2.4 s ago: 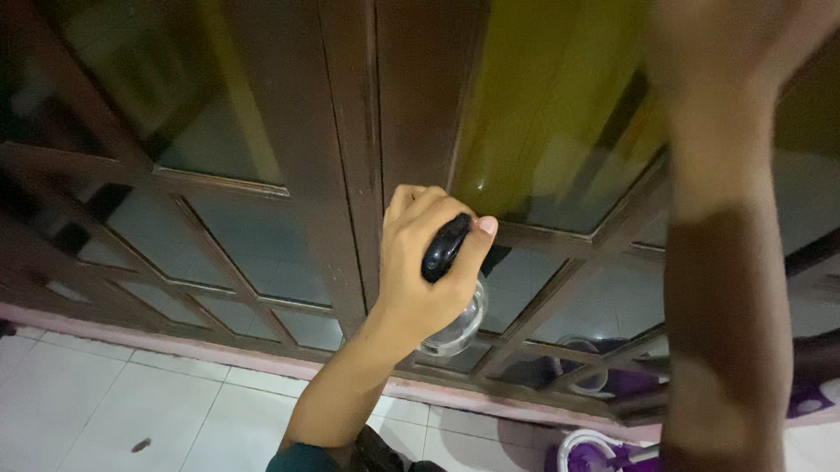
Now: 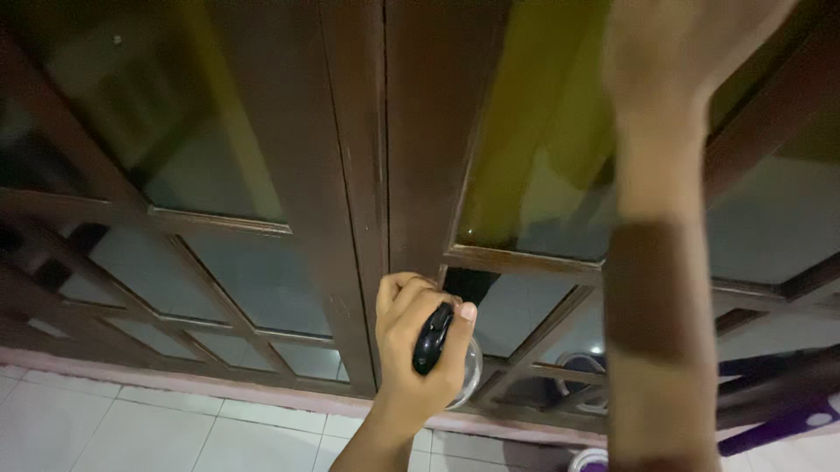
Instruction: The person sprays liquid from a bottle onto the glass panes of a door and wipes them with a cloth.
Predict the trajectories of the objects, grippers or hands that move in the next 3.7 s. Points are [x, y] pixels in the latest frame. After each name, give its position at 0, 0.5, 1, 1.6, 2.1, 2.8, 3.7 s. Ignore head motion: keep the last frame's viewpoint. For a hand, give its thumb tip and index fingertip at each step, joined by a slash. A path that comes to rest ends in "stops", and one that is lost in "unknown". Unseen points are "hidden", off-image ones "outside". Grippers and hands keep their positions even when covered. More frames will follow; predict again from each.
clear spray bottle with black trigger head: [446, 361] [453, 366] [455, 363] [453, 392] outside outside [755, 366]
small pale lilac and white cloth: hidden [523, 221] [535, 228] [552, 238] [542, 297] outside [786, 210]
left hand: [471, 308]/[458, 314] [480, 309]/[466, 314] [479, 305]/[466, 310] [476, 329]/[461, 335] [429, 423]/[418, 421] [658, 419]/[622, 415] [824, 279]/[773, 292]

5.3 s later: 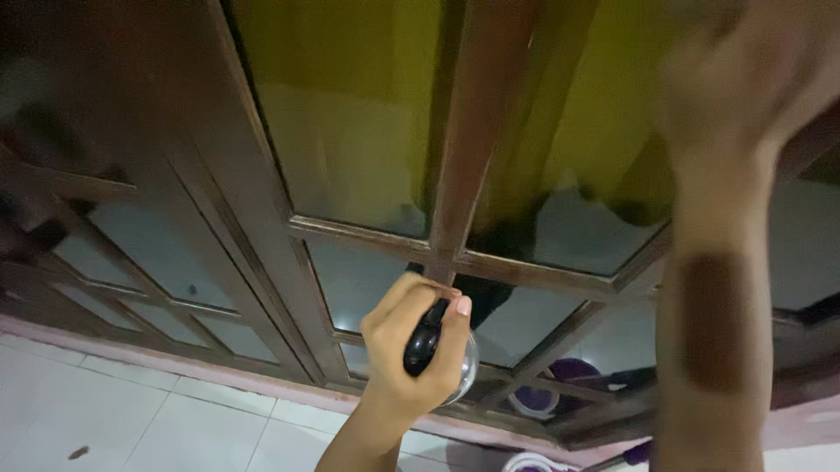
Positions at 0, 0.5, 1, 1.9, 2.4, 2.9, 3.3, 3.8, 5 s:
clear spray bottle with black trigger head: [438, 354] [462, 359] [451, 366] [417, 423] outside outside [426, 463] [452, 388] [353, 471]
small pale lilac and white cloth: hidden [569, 235] [593, 185] [650, 60] [537, 185] [551, 282] [739, 173] [732, 163] [508, 296]
left hand: [459, 300]/[455, 302] [484, 306]/[479, 313] [477, 314]/[469, 319] [441, 357]/[433, 367] [394, 410]/[380, 425] [409, 423]/[397, 427] [503, 391]/[479, 382] [522, 285]/[475, 300] [405, 362]/[388, 372]

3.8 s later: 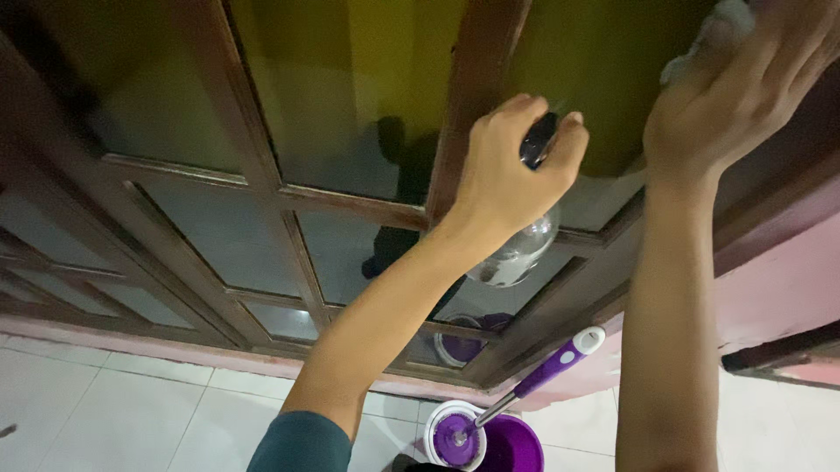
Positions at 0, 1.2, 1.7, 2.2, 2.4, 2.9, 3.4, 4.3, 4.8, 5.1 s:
clear spray bottle with black trigger head: [520, 216] [464, 259] [460, 279] [448, 315] [462, 328] [451, 333] [456, 345] [478, 341] [439, 344] [424, 340]
small pale lilac and white cloth: [714, 41] [531, 193] outside outside [652, 123] [678, 21] [605, 174] [652, 208] [505, 262] [477, 321]
left hand: [577, 123]/[537, 146] [501, 175]/[485, 189] [496, 197]/[480, 213] [477, 250]/[463, 264] [483, 271]/[472, 284] [474, 279]/[463, 290] [483, 296]/[473, 297] [493, 292]/[486, 297] [456, 303]/[449, 307] [435, 306]/[429, 312]
right hand: [728, 27]/outside [494, 226]/[506, 188] outside outside [615, 137]/[689, 93] [707, 32]/outside [595, 207]/[595, 170] [651, 238]/[662, 180] [480, 267]/[497, 245] [479, 334]/[462, 312]

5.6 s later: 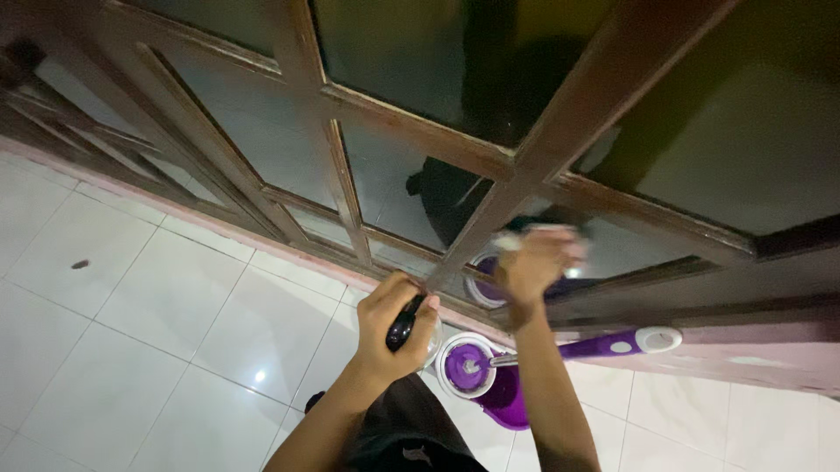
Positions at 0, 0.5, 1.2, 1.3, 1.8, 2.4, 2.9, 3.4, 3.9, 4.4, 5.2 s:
clear spray bottle with black trigger head: [408, 340] [406, 342] [406, 342] [408, 345] [398, 338] [381, 324] [383, 321] [381, 306] [339, 290] [338, 296] [360, 298]
small pale lilac and white cloth: [538, 244] [603, 281] [595, 272] [616, 266] [507, 242] [691, 271] [533, 296] [557, 315] [453, 241] [591, 266] [469, 281]
left hand: [431, 301]/[424, 304] [429, 305]/[422, 308] [433, 306]/[422, 312] [432, 308]/[422, 313] [418, 300]/[415, 302] [402, 290]/[394, 290] [412, 279]/[406, 280] [412, 266]/[402, 274] [367, 255]/[350, 266] [361, 256]/[351, 265] [392, 262]/[385, 266]
right hand: [535, 236]/[570, 233] [595, 280]/[626, 279] [571, 261]/[627, 265] [600, 265]/[653, 268] [487, 245]/[525, 232] [646, 270]/[709, 289] [522, 320]/[524, 294] [543, 323]/[586, 318] [441, 254]/[456, 234] [558, 256]/[626, 276] [469, 292]/[463, 270]

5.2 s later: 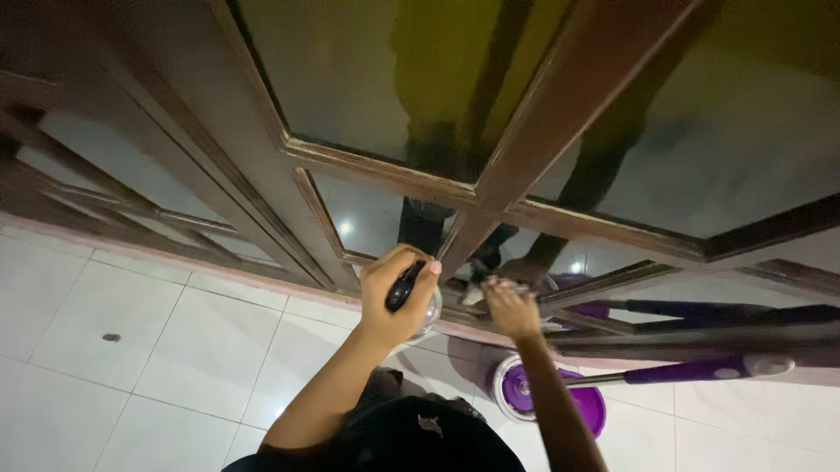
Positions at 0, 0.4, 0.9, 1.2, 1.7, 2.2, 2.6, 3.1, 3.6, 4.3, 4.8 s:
clear spray bottle with black trigger head: [412, 300] [402, 298] [398, 308] [396, 290] [355, 302] [291, 313] [296, 308] [306, 305] [351, 293] [318, 301] [275, 317]
small pale lilac and white cloth: [493, 288] [554, 248] [516, 301] [621, 309] [474, 269] [383, 259] [427, 223] [445, 240] [454, 235] [455, 229] [395, 279]
left hand: [436, 265]/[430, 270] [422, 259]/[416, 264] [415, 264]/[411, 272] [412, 242]/[401, 255] [369, 256]/[359, 272] [302, 283]/[290, 290] [295, 288]/[294, 277] [296, 288]/[302, 261] [344, 283]/[339, 225] [319, 285]/[325, 266] [267, 312]/[277, 285]
right hand: [496, 299]/[487, 279] [535, 250]/[606, 252] [517, 310]/[510, 287] [568, 297]/[629, 302] [448, 280]/[495, 262] [398, 273]/[369, 248] [420, 235]/[421, 213] [438, 253]/[427, 245] [457, 241]/[448, 237] [448, 241]/[444, 236] [411, 294]/[390, 274]

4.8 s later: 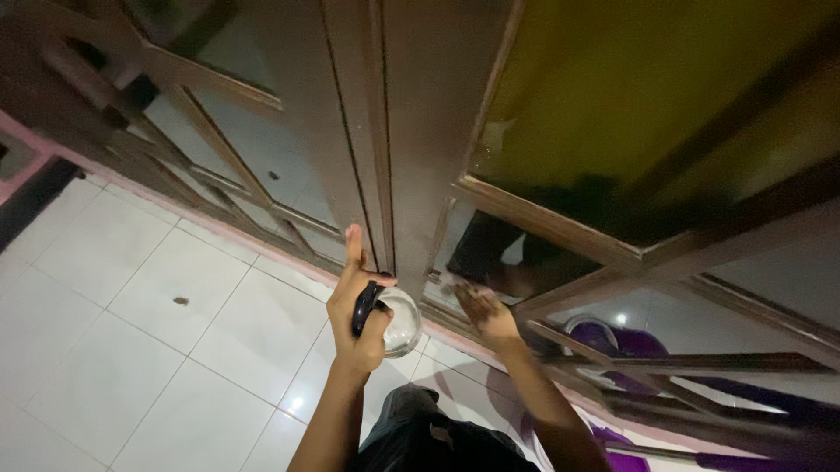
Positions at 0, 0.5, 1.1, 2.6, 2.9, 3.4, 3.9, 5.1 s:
clear spray bottle with black trigger head: [387, 317] [426, 307] [579, 370] outside outside outside [748, 439] [528, 107]
small pale lilac and white cloth: [462, 288] [511, 241] [655, 409] outside outside outside outside [687, 134]
left hand: [380, 311]/[392, 286] [425, 309]/[435, 284] [578, 374]/[599, 357] outside outside outside [762, 431]/[795, 430] [568, 58]/[564, 54]
right hand: [476, 306]/[459, 283] [505, 256]/[504, 244] [644, 441]/[635, 418] outside outside outside outside [673, 168]/[666, 165]

